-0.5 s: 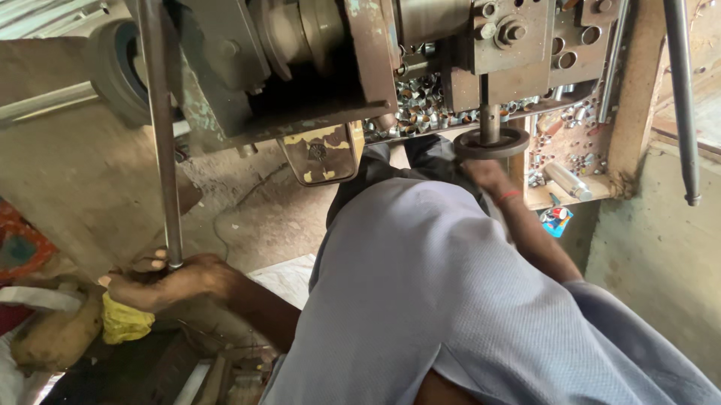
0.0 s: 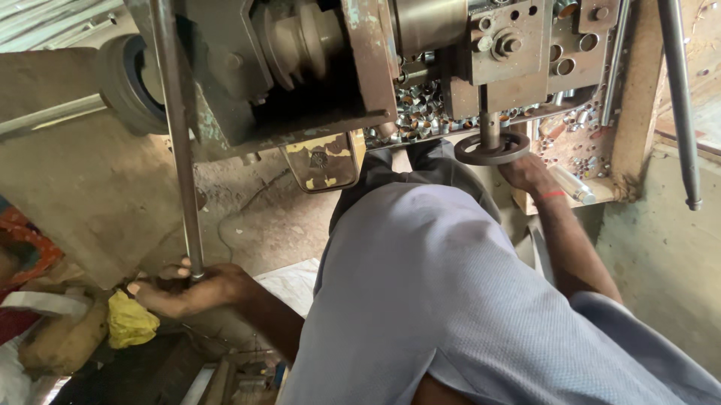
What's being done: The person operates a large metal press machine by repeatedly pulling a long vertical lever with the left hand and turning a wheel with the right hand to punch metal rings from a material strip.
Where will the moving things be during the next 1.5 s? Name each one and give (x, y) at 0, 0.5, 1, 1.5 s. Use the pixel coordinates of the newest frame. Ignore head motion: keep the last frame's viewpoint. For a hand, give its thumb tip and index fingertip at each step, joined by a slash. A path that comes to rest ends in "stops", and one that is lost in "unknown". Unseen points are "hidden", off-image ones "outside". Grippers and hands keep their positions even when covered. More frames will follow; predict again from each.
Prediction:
left hand: (167, 274)/(141, 283) (117, 295)/(134, 274) (126, 292)/(127, 273) (127, 299)/(128, 272)
right hand: (471, 148)/(458, 145) (495, 152)/(482, 147) (560, 124)/(512, 145) (555, 123)/(513, 146)

